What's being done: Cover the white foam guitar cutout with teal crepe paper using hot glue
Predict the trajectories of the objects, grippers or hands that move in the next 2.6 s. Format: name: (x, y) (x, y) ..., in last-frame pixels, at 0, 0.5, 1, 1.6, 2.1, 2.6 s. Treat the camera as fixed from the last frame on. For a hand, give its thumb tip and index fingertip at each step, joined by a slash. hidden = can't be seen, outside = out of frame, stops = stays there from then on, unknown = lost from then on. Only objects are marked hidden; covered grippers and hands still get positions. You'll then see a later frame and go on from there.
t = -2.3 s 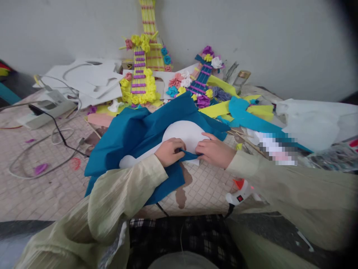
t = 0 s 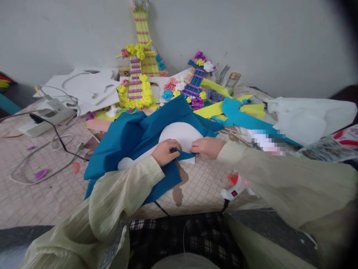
white foam guitar cutout: (167, 141) (167, 141) (165, 142) (163, 149) (166, 148) (165, 132)
teal crepe paper sheet: (144, 140) (144, 139) (145, 139) (145, 142) (148, 137) (150, 122)
white hot glue gun: (238, 188) (238, 188) (238, 188) (277, 181) (226, 153) (230, 127)
left hand: (179, 153)/(181, 154) (179, 152)/(181, 154) (181, 166)/(182, 161) (174, 179)/(176, 173) (161, 163)/(159, 140) (165, 145)/(157, 125)
right hand: (196, 155)/(194, 154) (229, 184)/(233, 195) unknown

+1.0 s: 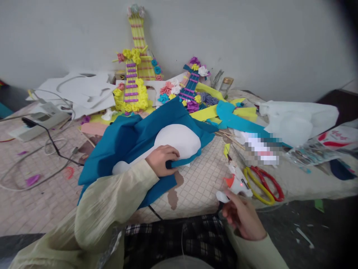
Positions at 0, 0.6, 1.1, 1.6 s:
white foam guitar cutout: (161, 146) (159, 153) (162, 152) (160, 136)
teal crepe paper sheet: (141, 143) (141, 146) (144, 141) (145, 127)
white hot glue gun: (237, 183) (260, 181) (216, 155) (219, 132)
left hand: (177, 169)/(178, 164) (169, 183)/(171, 176) (157, 166)/(155, 144) (160, 149)/(152, 129)

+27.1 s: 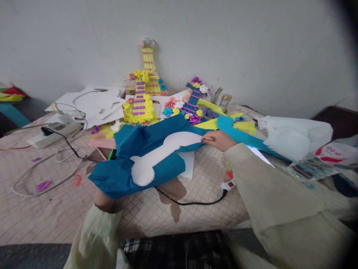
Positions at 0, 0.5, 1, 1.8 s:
white foam guitar cutout: (161, 152) (160, 150) (156, 159) (158, 160)
teal crepe paper sheet: (148, 146) (147, 145) (143, 151) (146, 149)
thin wooden stick: (209, 137) (213, 133) (207, 176) (205, 176)
right hand: (203, 141)/(200, 142) (207, 135)/(204, 136) (205, 177)/(196, 172) (200, 207)/(195, 201)

